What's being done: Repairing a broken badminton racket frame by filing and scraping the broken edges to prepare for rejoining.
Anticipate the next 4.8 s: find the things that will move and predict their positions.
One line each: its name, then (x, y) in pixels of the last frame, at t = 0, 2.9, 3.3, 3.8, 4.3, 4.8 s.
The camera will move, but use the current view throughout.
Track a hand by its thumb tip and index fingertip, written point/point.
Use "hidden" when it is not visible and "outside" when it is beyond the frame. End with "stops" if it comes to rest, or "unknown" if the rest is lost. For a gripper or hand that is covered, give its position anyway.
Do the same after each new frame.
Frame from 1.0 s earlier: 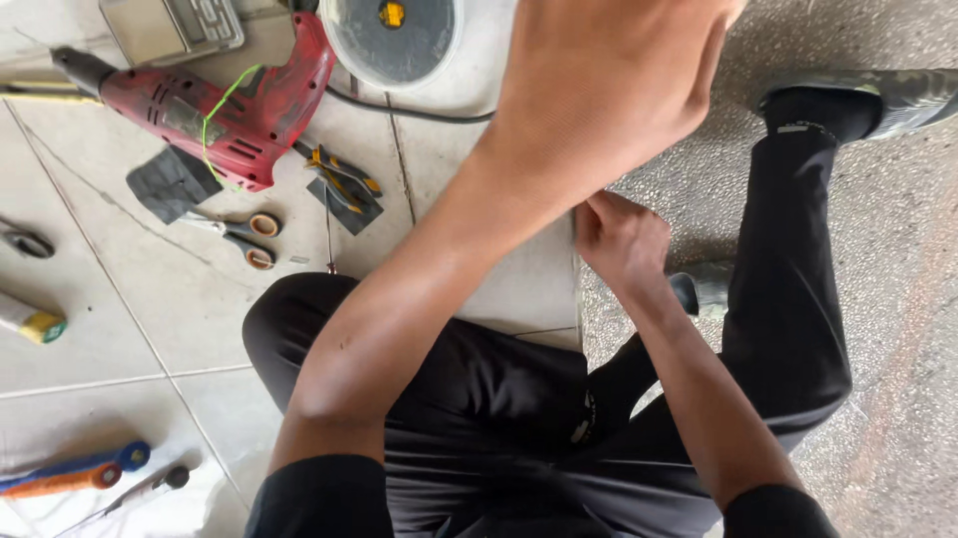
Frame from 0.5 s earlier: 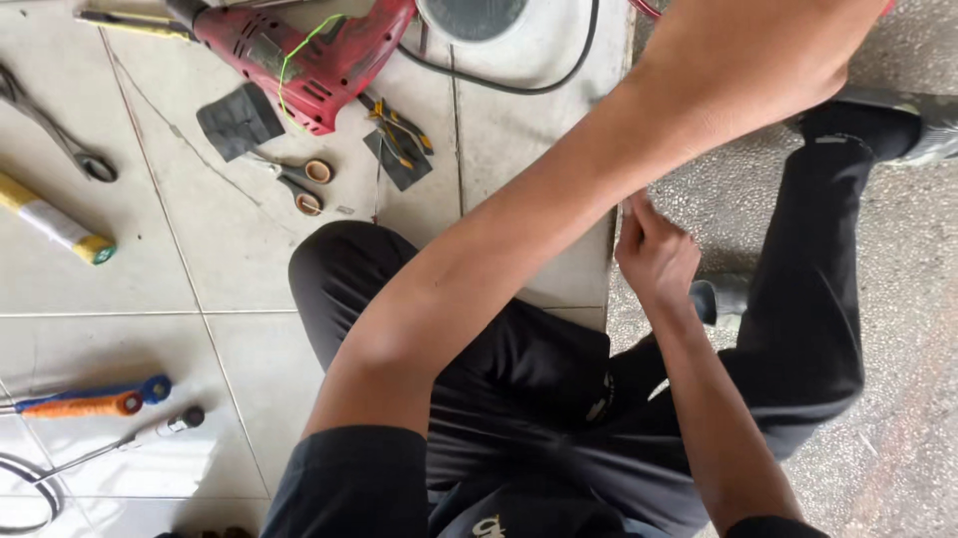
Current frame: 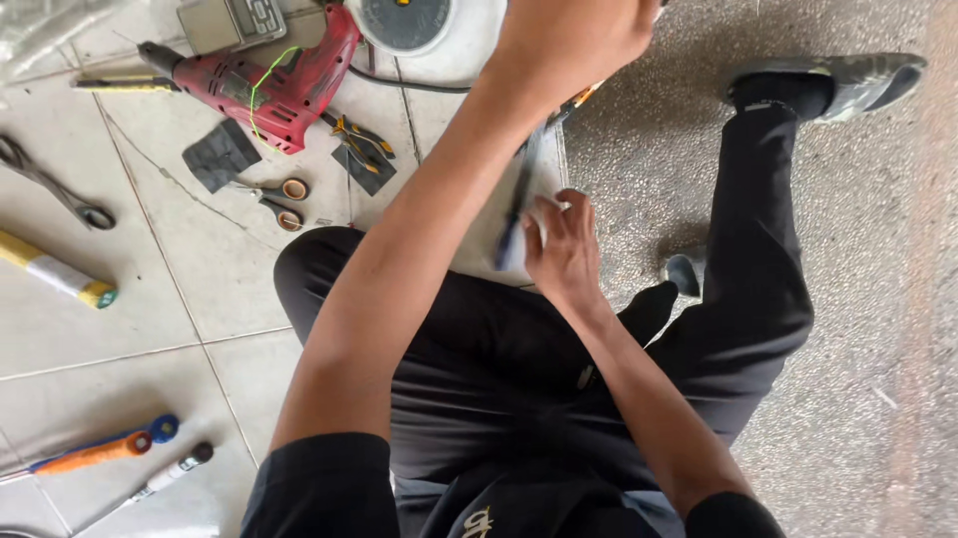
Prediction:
flat metal file with blue handle: (521, 194) (584, 193) (533, 185) (590, 175) (575, 169) hidden
unstrung black, white and orange badminton racket: (572, 103) (593, 125) (613, 77) outside outside outside
left hand: (510, 40)/(504, 50) outside outside outside outside outside
right hand: (530, 216)/(535, 205) (793, 328)/(699, 303) (508, 223)/(533, 250) (607, 234)/(601, 200) (577, 207)/(580, 166) (589, 205)/(570, 171)

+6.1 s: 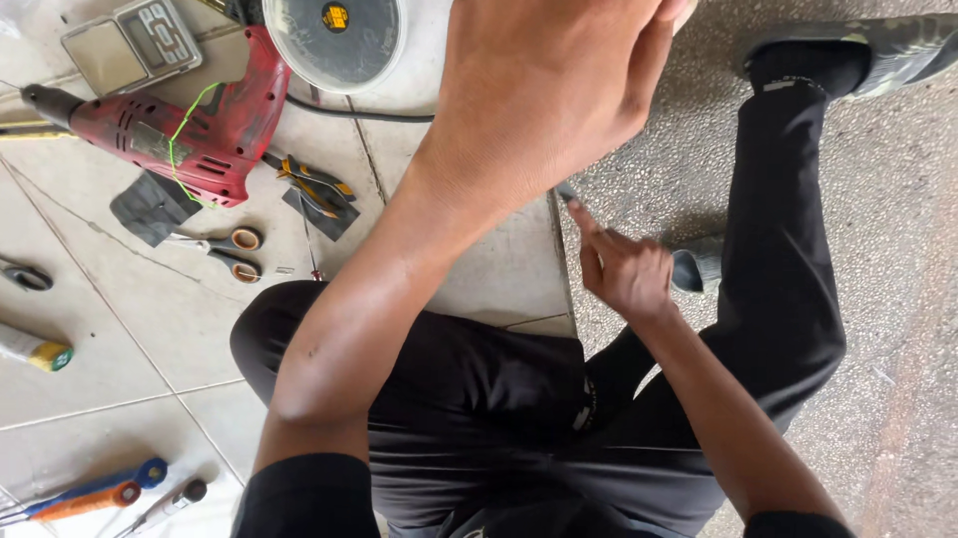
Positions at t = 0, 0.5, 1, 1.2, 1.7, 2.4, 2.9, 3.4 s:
flat metal file with blue handle: (569, 196) (565, 167) hidden hidden hidden hidden hidden hidden
unstrung black, white and orange badminton racket: hidden hidden hidden (739, 38) (781, 76) (775, 71) (793, 26) (820, 6)
right hand: (592, 230)/(576, 197) (594, 205)/(572, 169) (571, 230)/(576, 240) (579, 240)/(573, 228) (568, 252)/(583, 278) (572, 269)/(561, 281) (573, 235)/(584, 243) (578, 245)/(576, 233)

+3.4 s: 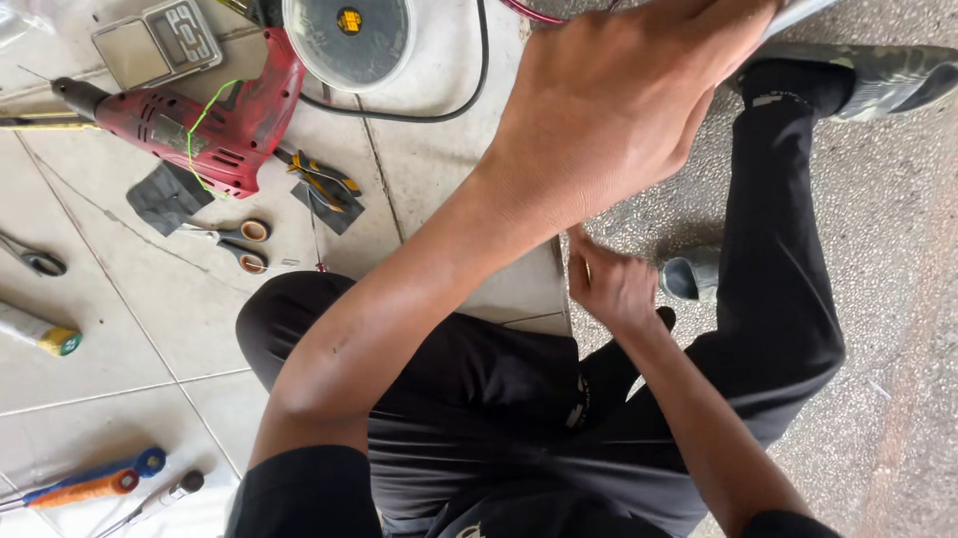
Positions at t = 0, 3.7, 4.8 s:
unstrung black, white and orange badminton racket: (790, 15) hidden (616, 70)
right hand: (575, 245)/(574, 233) (561, 235)/(547, 205) (557, 265)/(537, 228)

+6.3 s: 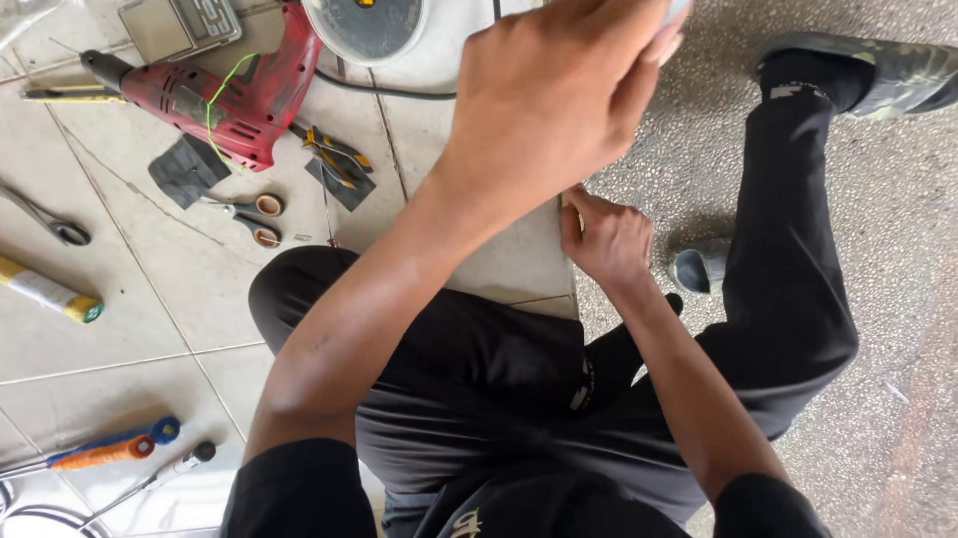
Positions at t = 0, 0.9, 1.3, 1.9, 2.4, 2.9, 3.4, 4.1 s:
flat metal file with blue handle: (549, 188) (561, 174) (560, 157) (562, 155) (622, 238) (664, 162) (650, 95) (697, 89)
unstrung black, white and orange badminton racket: (674, 12) outside (688, 11) (676, 17) (308, 116) (216, 204) (212, 175) (351, 181)
left hand: (642, 27)/(647, 26) outside outside/(674, 15) outside/(667, 15) (334, 62)/(312, 90) (210, 163)/(221, 194) (223, 153)/(231, 186) (355, 159)/(367, 171)
right hand: (574, 207)/(569, 200) (587, 217)/(568, 185) (581, 189)/(562, 153) (579, 189)/(563, 155) (635, 290)/(643, 246) (675, 187)/(655, 198) (657, 121)/(636, 124) (690, 134)/(675, 119)

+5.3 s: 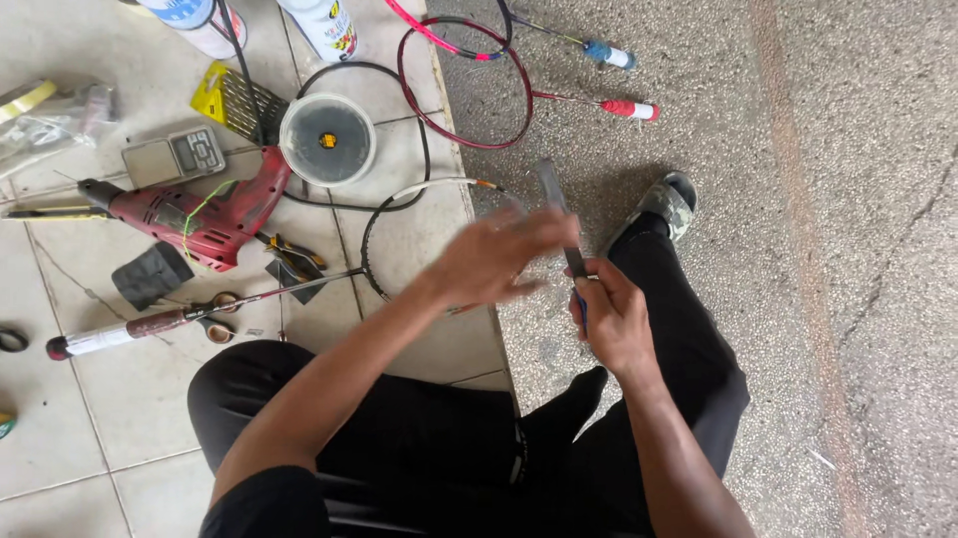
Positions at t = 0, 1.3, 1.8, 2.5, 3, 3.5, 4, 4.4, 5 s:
flat metal file with blue handle: (570, 248) (571, 254) (576, 237) (569, 231) (555, 220) (547, 218) (547, 221) (553, 219) (538, 220)
left hand: (556, 281)/(586, 228) (540, 235)/(529, 192) (549, 247)/(574, 200) (522, 199)/(521, 142) (555, 238)/(546, 219) (539, 225)/(543, 221) (529, 216)/(543, 217) (529, 212)/(538, 203) (519, 211)/(525, 214)
right hand: (583, 285)/(564, 279) (586, 291)/(564, 278) (582, 276)/(592, 253) (581, 275)/(593, 252) (565, 268)/(581, 249) (559, 264)/(570, 246) (557, 266)/(570, 250) (556, 268)/(575, 247) (548, 271)/(561, 253)

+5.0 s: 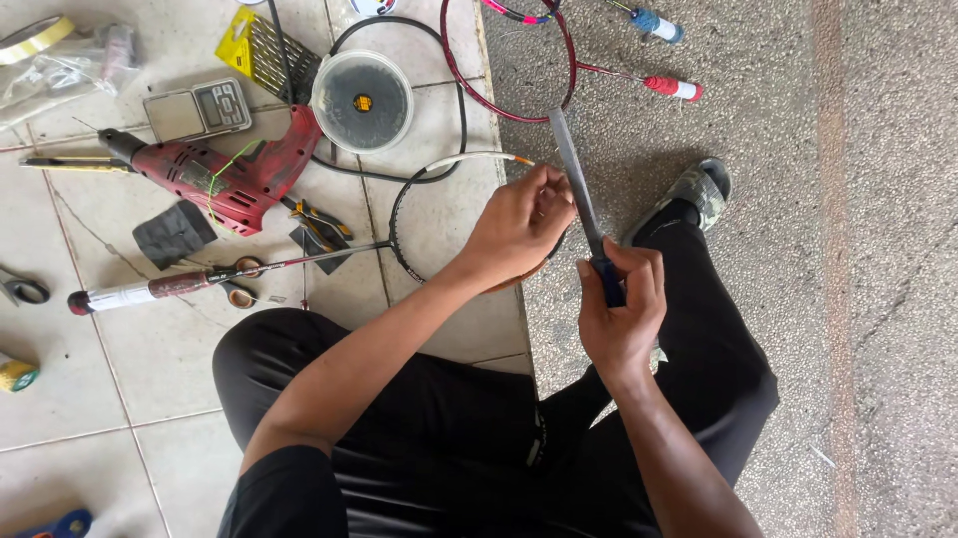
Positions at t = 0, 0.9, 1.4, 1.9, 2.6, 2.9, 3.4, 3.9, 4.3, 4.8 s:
flat metal file with blue handle: (585, 206) (588, 208) (585, 211) (591, 210) (583, 212) (588, 211) (581, 214) (575, 214) (599, 231) (590, 227)
left hand: (566, 195)/(570, 198) (594, 205)/(584, 188) (591, 199)/(586, 186) (584, 211)/(584, 194) (582, 207)/(571, 199) (587, 210)/(583, 194) (580, 207)/(574, 199) (584, 194)/(565, 198) (597, 217)/(603, 205) (604, 210)/(596, 216)
right hand: (590, 261)/(607, 242) (586, 266)/(608, 242) (584, 267)/(604, 243) (586, 269)/(605, 251) (580, 267)/(599, 251) (578, 271)/(597, 254) (577, 270)/(597, 256) (569, 273)/(592, 253) (609, 255)/(586, 249) (594, 256)/(578, 249)

